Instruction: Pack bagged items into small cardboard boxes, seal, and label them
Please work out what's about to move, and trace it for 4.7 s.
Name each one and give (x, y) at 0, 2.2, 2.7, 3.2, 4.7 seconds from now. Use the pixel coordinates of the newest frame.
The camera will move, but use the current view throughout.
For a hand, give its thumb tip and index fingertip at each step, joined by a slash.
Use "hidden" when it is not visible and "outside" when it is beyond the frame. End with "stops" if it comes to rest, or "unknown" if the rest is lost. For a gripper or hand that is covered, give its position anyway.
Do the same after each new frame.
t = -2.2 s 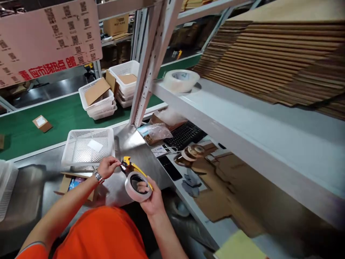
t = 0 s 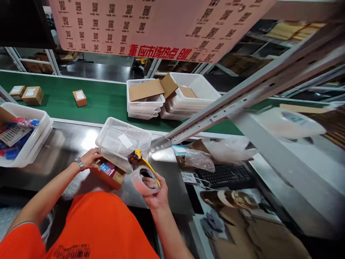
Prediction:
yellow tape dispenser with clear tape: (143, 173) (110, 169) (113, 172) (126, 184) hidden
left hand: (100, 171)/(103, 158) (95, 160)/(92, 162) (100, 161)/(94, 169) (105, 160)/(100, 151) (105, 162)/(113, 170)
right hand: (154, 172)/(153, 175) (112, 177)/(113, 171) (117, 183)/(115, 174) (132, 195)/(126, 186) unknown

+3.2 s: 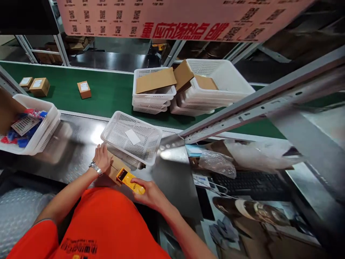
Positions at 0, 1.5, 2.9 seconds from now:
yellow tape dispenser with clear tape: (130, 181) hidden (116, 166)
small cardboard box: (112, 170) (106, 165) (111, 169)
left hand: (110, 155)/(105, 145) (110, 157)/(117, 165) (107, 153)/(102, 161)

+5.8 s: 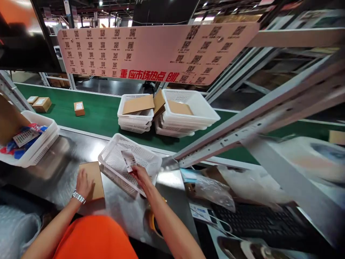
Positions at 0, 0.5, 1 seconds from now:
white shipping label: (129, 160) (101, 178) (87, 207)
left hand: (95, 177)/(90, 170) (97, 174)/(97, 175) (91, 215)/(87, 211)
right hand: (128, 164)/(130, 168) (105, 185)/(110, 192) (104, 199)/(107, 202)

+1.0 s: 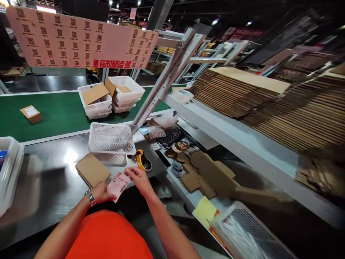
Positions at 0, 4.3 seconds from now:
white shipping label: (118, 186) (95, 174)
left hand: (118, 193)/(113, 194) (91, 169)/(84, 162)
right hand: (125, 171)/(124, 174) (109, 179)/(117, 179)

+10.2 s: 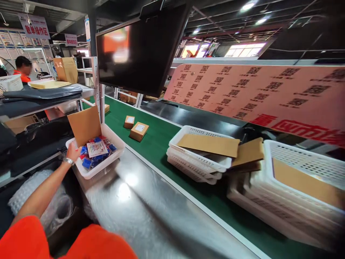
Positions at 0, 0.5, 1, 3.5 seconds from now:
foldable brown cardboard box blank: (85, 125) (102, 125) (174, 247) (161, 234)
left hand: (81, 148)/(77, 143) (88, 126)/(90, 126) (169, 229)/(178, 238) unknown

